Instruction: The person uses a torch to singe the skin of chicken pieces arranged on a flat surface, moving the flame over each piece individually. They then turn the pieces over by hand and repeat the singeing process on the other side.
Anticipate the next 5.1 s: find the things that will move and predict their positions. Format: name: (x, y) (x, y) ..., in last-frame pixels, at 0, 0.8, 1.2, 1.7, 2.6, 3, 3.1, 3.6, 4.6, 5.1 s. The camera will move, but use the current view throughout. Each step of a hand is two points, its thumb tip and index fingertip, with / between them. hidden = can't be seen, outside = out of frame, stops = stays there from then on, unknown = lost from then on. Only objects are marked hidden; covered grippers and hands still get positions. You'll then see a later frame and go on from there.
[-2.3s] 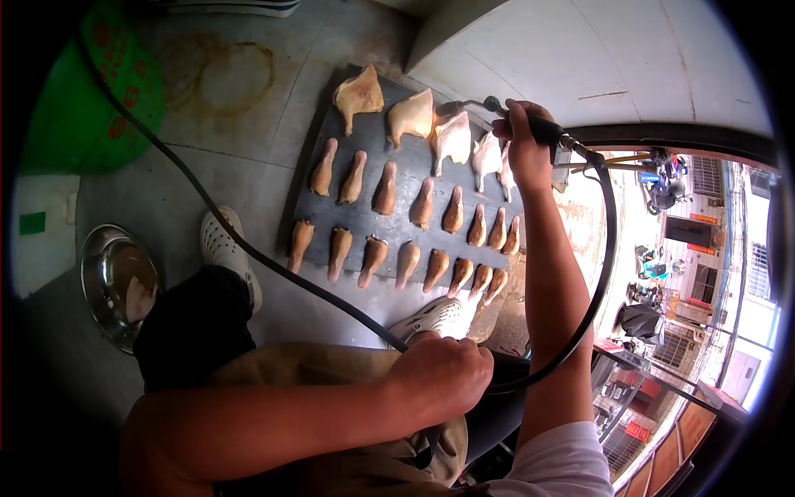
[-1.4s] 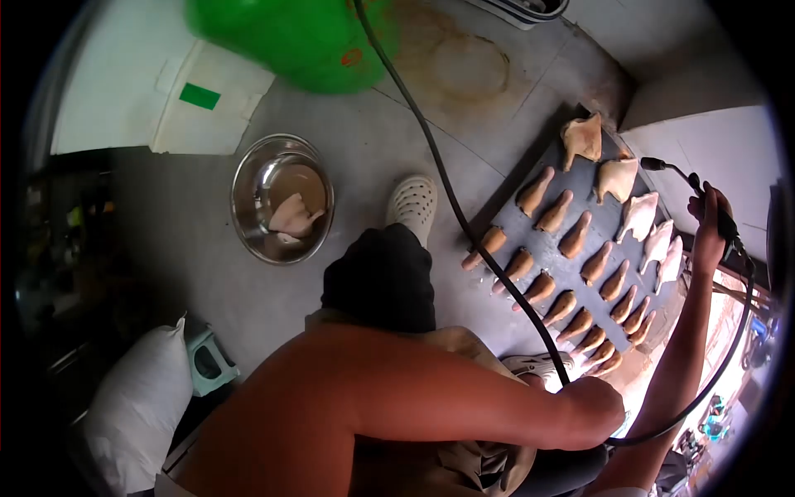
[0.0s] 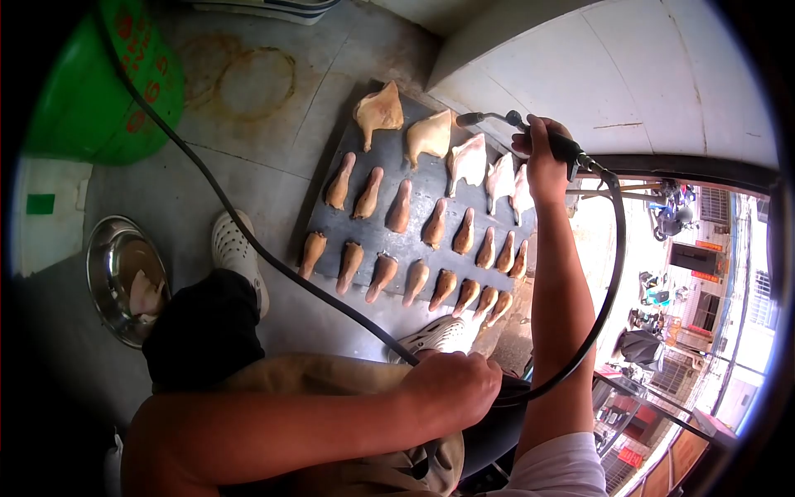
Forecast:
gas torch with black handle: (551, 143) (549, 136) (558, 169) (555, 147) (552, 167) (557, 197) (557, 205) (445, 275) (431, 270) (425, 267)
black rubber gas hose: (405, 354) (405, 354) (402, 357) (403, 357) (399, 363) (399, 369) (396, 372) (376, 379) stops
left hand: (477, 392)/(464, 393) (474, 393)/(462, 393) (468, 398)/(456, 392) (475, 394)/(462, 390) (466, 403)/(454, 401) (464, 407)/(456, 407) (459, 411)/(451, 410) (430, 417)/(425, 416) (431, 407)/(426, 407) (430, 410)/(424, 408)
right hand: (536, 120)/(531, 121) (532, 114)/(529, 116) (545, 146)/(539, 142) (541, 123)/(538, 124) (539, 142)/(530, 137) (545, 171)/(538, 163) (546, 179)/(539, 170) (446, 267)/(446, 246) (440, 267)/(437, 244) (436, 262)/(435, 239)

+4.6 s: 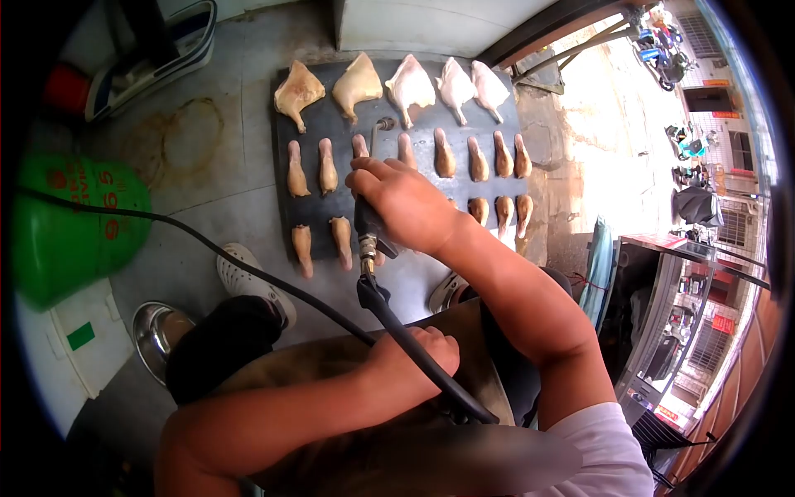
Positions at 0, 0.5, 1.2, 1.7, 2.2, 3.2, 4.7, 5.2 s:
gas torch with black handle: (366, 211) (358, 212) (369, 220) (379, 216) (406, 204) (414, 64) (448, 44) (458, 40)
black rubber gas hose: (366, 338) (362, 340) (364, 344) (365, 346) (385, 349) (417, 325) (421, 321) (425, 317)
left hand: (435, 358)/(429, 360) (433, 362)/(426, 362) (433, 362)/(427, 363) (438, 368)/(431, 367) (451, 374)/(449, 375) (479, 353)/(478, 355) (486, 344)/(484, 348) (489, 337)/(489, 342)
right hand: (375, 205)/(358, 183) (368, 202)/(352, 180) (376, 212)/(361, 192) (384, 204)/(367, 184) (400, 193)/(387, 169) (384, 71)/(384, 63) (412, 43)/(412, 38) (422, 38)/(421, 33)

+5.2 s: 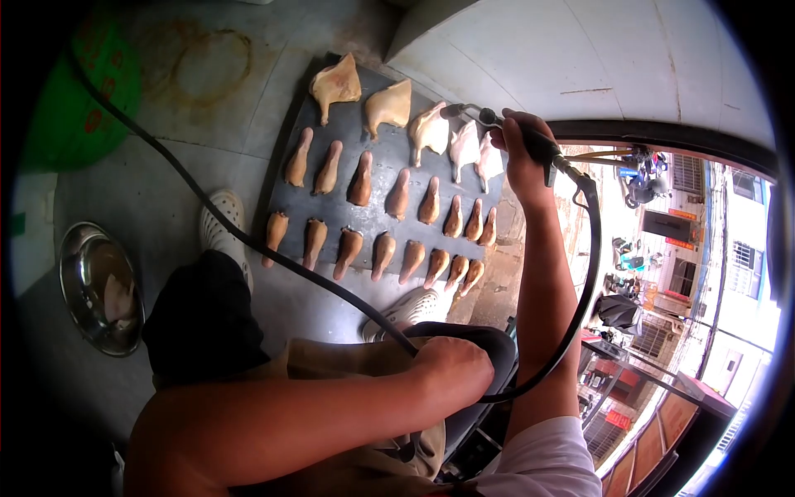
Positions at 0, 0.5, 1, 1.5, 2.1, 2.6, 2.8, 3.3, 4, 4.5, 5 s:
gas torch with black handle: (530, 139) (533, 141) (533, 133) (535, 129) (539, 131) (565, 123) (570, 124) (570, 135) (570, 138) (575, 145) (570, 166)
black rubber gas hose: (409, 347) (409, 344) (408, 341) (409, 340) (411, 339) (428, 329) (437, 322) (448, 316) (452, 312) (452, 313) (449, 318)
left hand: (464, 375)/(459, 379) (466, 371)/(461, 374) (472, 367)/(464, 369) (475, 364)/(466, 366) (476, 361)/(469, 363) (526, 333)/(500, 342) (525, 328)/(498, 338) (519, 328)/(499, 333) (520, 326)/(499, 332) (518, 328)/(498, 334) (515, 336)/(496, 340)
right hand: (507, 122)/(505, 116) (510, 124)/(508, 118) (512, 116)/(510, 111) (516, 112)/(512, 107) (521, 115)/(518, 110) (551, 103)/(545, 104) (558, 104)/(552, 104) (556, 115)/(549, 116) (560, 119)/(551, 119) (565, 124)/(558, 123) (562, 146)/(554, 146)

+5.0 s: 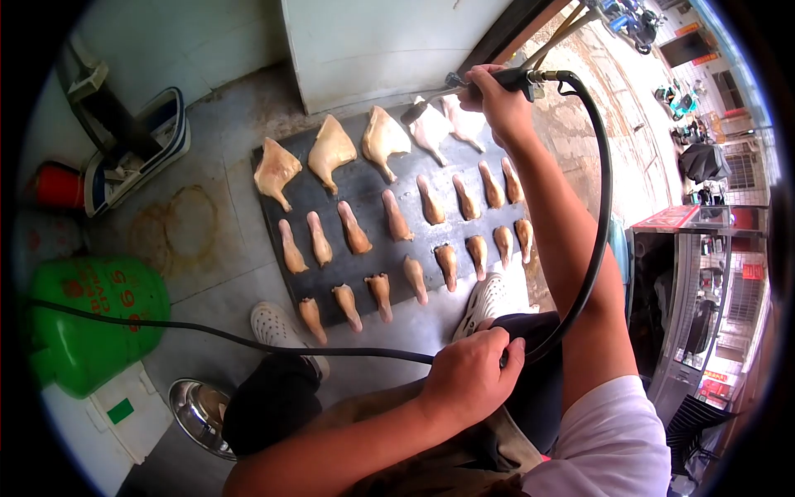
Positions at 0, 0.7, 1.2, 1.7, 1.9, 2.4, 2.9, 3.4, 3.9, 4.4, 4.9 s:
gas torch with black handle: (503, 80) (532, 101) (531, 108) (527, 107) (525, 104) (516, 112) (525, 118) (485, 75) (454, 70) (478, 103) (489, 138)
black rubber gas hose: (422, 358) (427, 369) (426, 374) (423, 377) (423, 378) (420, 378) (416, 379) (413, 379) (405, 382) (407, 394) (413, 401)
left hand: (521, 341)/(498, 355) (524, 364)/(499, 376) (521, 374)/(497, 384) stops
right hand: (473, 67)/(470, 73) (502, 81)/(496, 87) (501, 86)/(494, 88) (498, 86)/(489, 90) (493, 79)/(488, 85) (487, 93)/(485, 98) (496, 98)/(492, 102) (456, 67)/(454, 81) (417, 71)/(418, 78) (438, 90)/(439, 98) (456, 116)/(455, 120)

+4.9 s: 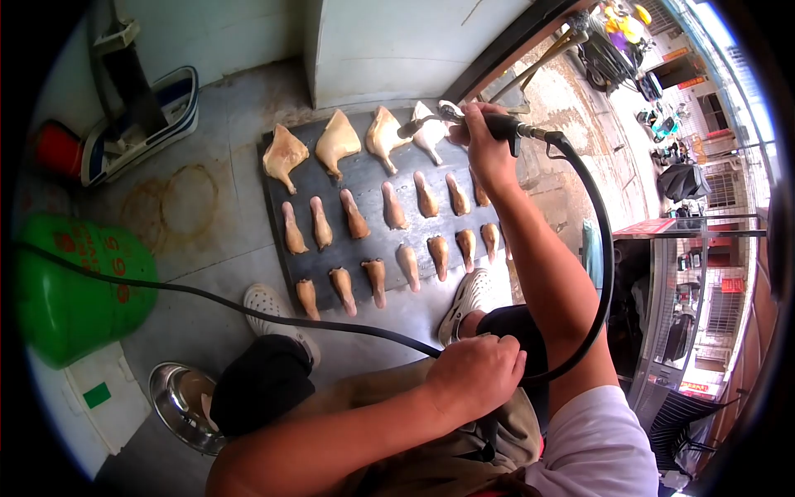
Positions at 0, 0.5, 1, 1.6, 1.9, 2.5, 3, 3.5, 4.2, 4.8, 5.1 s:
gas torch with black handle: (493, 125) (497, 146) (505, 158) (390, 284) (382, 288) (386, 270) (480, 190) (484, 161) (432, 254) (429, 243) (429, 245)
black rubber gas hose: (430, 350) (431, 349) (432, 351) (415, 375) (413, 371) (420, 374) (424, 372) (424, 369) (428, 363) (431, 355) (430, 357)
left hand: (522, 354)/(502, 361) (520, 358)/(501, 361) (520, 358)/(503, 360) (500, 394)/(482, 397) (502, 393)/(484, 396) (503, 393)/(485, 393) (494, 393)/(481, 396) (493, 385)/(481, 388) (493, 380)/(485, 382) (496, 369)/(487, 371) (500, 371)/(487, 373)
right hand: (468, 106)/(466, 111) (474, 126)/(471, 128) (483, 139)/(479, 143) (392, 278)/(382, 265) (386, 278)/(375, 269) (384, 257)/(370, 246) (459, 172)/(460, 162) (460, 143)/(461, 134) (434, 252)/(420, 235) (428, 240)/(419, 227) (431, 239)/(416, 226)

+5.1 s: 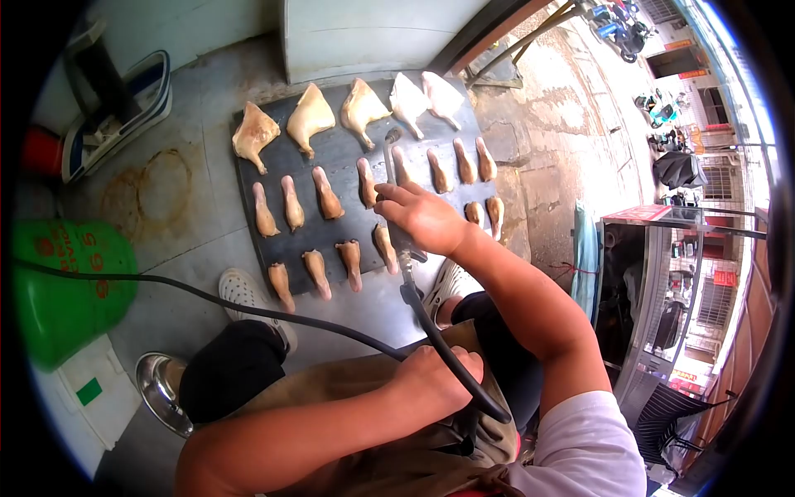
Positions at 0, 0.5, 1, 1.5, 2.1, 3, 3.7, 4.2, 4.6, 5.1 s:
gas torch with black handle: (397, 230) (397, 231) (395, 236) (395, 238) (393, 237) (409, 212) (512, 135) (512, 129) (505, 126) (487, 123)
left hand: (471, 373)/(457, 375) (466, 376)/(455, 380) (466, 378)/(453, 379) (468, 383)/(452, 383) (466, 381)/(450, 383) (467, 381)/(450, 382) (475, 363)/(456, 366) (476, 357)/(457, 361) (474, 359)/(455, 362) (470, 366)/(452, 371)
right hand: (399, 224)/(382, 209) (399, 224)/(382, 208) (398, 228)/(384, 214) (398, 232)/(390, 219) (400, 231)/(384, 215) (405, 203)/(392, 186) (491, 118)/(492, 115) (491, 111)/(493, 109) (481, 109)/(481, 105) (462, 110)/(463, 104)

